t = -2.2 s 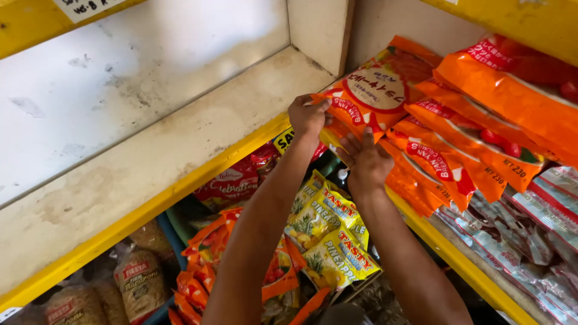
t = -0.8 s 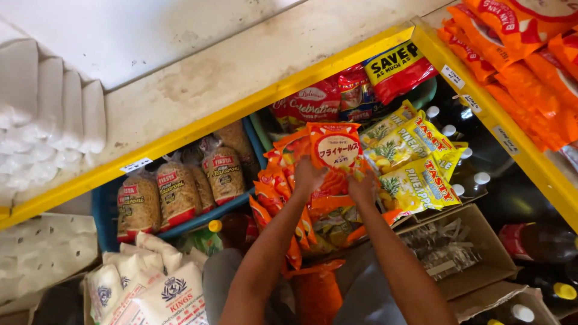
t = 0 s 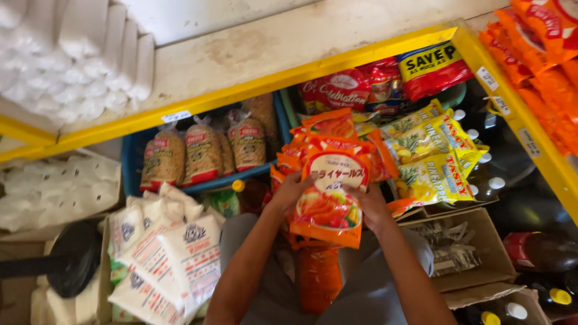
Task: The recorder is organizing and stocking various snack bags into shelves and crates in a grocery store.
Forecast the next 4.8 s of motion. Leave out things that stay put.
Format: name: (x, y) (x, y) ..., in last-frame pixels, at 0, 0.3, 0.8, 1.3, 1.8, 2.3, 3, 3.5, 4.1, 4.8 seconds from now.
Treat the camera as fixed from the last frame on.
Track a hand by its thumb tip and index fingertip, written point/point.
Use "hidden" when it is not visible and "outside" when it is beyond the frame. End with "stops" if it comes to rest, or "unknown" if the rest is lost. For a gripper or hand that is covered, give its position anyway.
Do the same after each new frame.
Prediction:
orange panko breadcrumb bag: (332, 190) (319, 214) (319, 217) (313, 225) (317, 229) (316, 226) (317, 217) (300, 207) (299, 204) (311, 220)
left hand: (319, 177)/(324, 174) (304, 192)/(308, 185) (305, 193)/(310, 185) (299, 192)/(305, 187) (303, 195)/(307, 192) (301, 193)/(305, 188) (309, 199)/(312, 196) (267, 178)/(276, 180) (266, 178)/(273, 176) (295, 196)/(293, 201)
right hand: (345, 187)/(345, 181) (330, 204)/(328, 194) (329, 204)/(328, 192) (324, 206)/(324, 195) (331, 199)/(328, 194) (331, 195)/(327, 195) (344, 188)/(341, 185) (315, 219)/(318, 208) (321, 211)/(320, 202) (336, 200)/(331, 195)

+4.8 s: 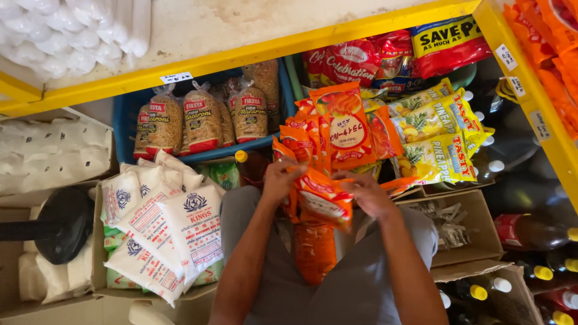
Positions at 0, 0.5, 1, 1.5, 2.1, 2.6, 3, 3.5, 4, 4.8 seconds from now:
orange panko breadcrumb bag: (322, 197) (321, 199) (324, 181) (336, 178) (345, 183) (362, 154) (384, 138) (481, 66) outside outside
left hand: (305, 173)/(302, 177) (302, 172)/(302, 175) (291, 134)/(293, 136) (307, 126)/(316, 131) (298, 116)/(306, 125) (333, 159)/(337, 144) (345, 181)/(346, 160) (392, 107)/(400, 80) outside outside
right hand: (346, 179)/(341, 174) (344, 184)/(339, 183) (333, 203)/(331, 186) (351, 207)/(347, 189) (362, 210)/(360, 191) (373, 203)/(375, 177) (388, 186)/(395, 162) (444, 142)/(461, 109) (554, 45)/outside (566, 36)/outside

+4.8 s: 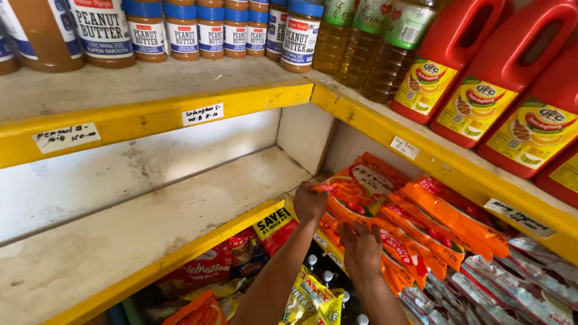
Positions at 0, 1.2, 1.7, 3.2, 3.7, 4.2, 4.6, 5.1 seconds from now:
orange panko breadcrumb bag: (359, 188) (351, 197) (351, 197) hidden hidden hidden hidden hidden
orange panko breadcrumb bag: (199, 312) (199, 312) (199, 312) outside outside outside outside outside
left hand: (326, 192)/(316, 187) (326, 227)/(319, 222) outside outside outside outside outside outside
right hand: (359, 228)/(371, 221) (356, 253)/(353, 242) (288, 324)/(289, 312) outside outside outside outside outside

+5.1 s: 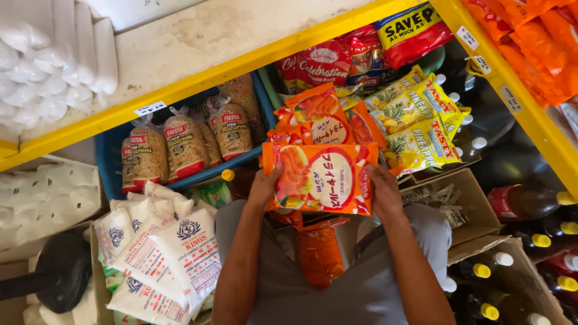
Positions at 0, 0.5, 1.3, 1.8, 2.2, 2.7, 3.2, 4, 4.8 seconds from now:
orange panko breadcrumb bag: (321, 178) (322, 185) (324, 189) (337, 162) (339, 183) (331, 195) (320, 195) (338, 167) outside
left hand: (282, 165)/(288, 163) (274, 160)/(282, 161) (275, 160)/(284, 165) (276, 166)/(283, 166) (310, 190)/(314, 189) (310, 183)/(314, 177) (299, 173)/(302, 169) (307, 187)/(301, 161) (402, 22)/(398, 5)
right hand: (370, 168)/(365, 163) (357, 175)/(356, 166) (372, 168)/(373, 167) (359, 180)/(360, 166) (355, 186)/(359, 167) (348, 186)/(346, 176) (335, 196)/(332, 185) (339, 193)/(354, 168) (471, 48)/(499, 21)

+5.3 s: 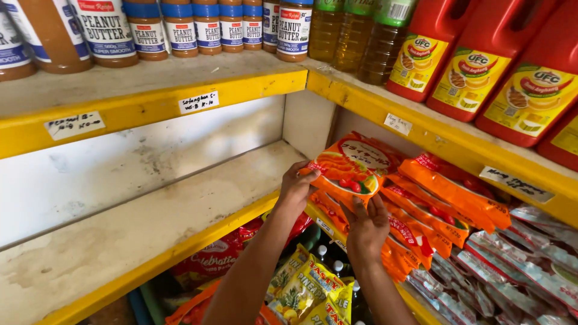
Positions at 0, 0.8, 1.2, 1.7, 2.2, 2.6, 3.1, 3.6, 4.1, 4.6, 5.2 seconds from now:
orange panko breadcrumb bag: (350, 169) (373, 156) (373, 160) (356, 186) stops
left hand: (318, 170)/(313, 162) (340, 165)/(315, 153) (342, 158)/(311, 165) (344, 213)/(340, 212) (285, 305)/(281, 298) outside outside outside outside outside outside
right hand: (358, 200)/(368, 190) (359, 210)/(376, 204) (356, 225)/(365, 217) (356, 240)/(351, 223) (287, 309)/(287, 298) outside outside outside outside outside outside

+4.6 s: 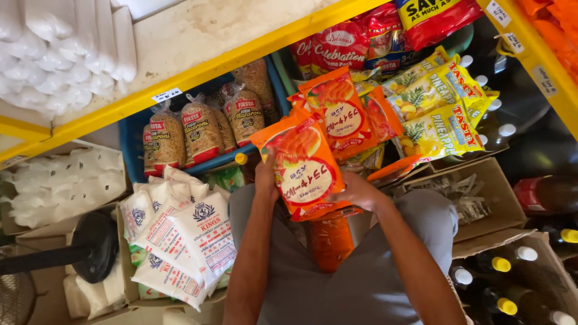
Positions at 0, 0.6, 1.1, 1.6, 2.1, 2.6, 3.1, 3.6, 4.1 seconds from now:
orange panko breadcrumb bag: (303, 166) (303, 153) (325, 158) (345, 168) (333, 165) (346, 154) (364, 168) (359, 175) (354, 191)
left hand: (270, 150)/(280, 148) (260, 149)/(265, 138) (266, 152)/(279, 143) (307, 178)/(310, 163) (308, 170)/(311, 155) (303, 170)/(311, 156) (281, 170)/(320, 164) (335, 178)/(340, 165) (318, 123)/(323, 126)
right hand: (328, 198)/(322, 178) (353, 159)/(351, 149) (379, 147)/(373, 143) (396, 147)/(396, 137) (393, 172)/(394, 166) (412, 164)/(408, 155) (396, 144)/(401, 133) (362, 196)/(368, 174) (368, 216)/(370, 192)

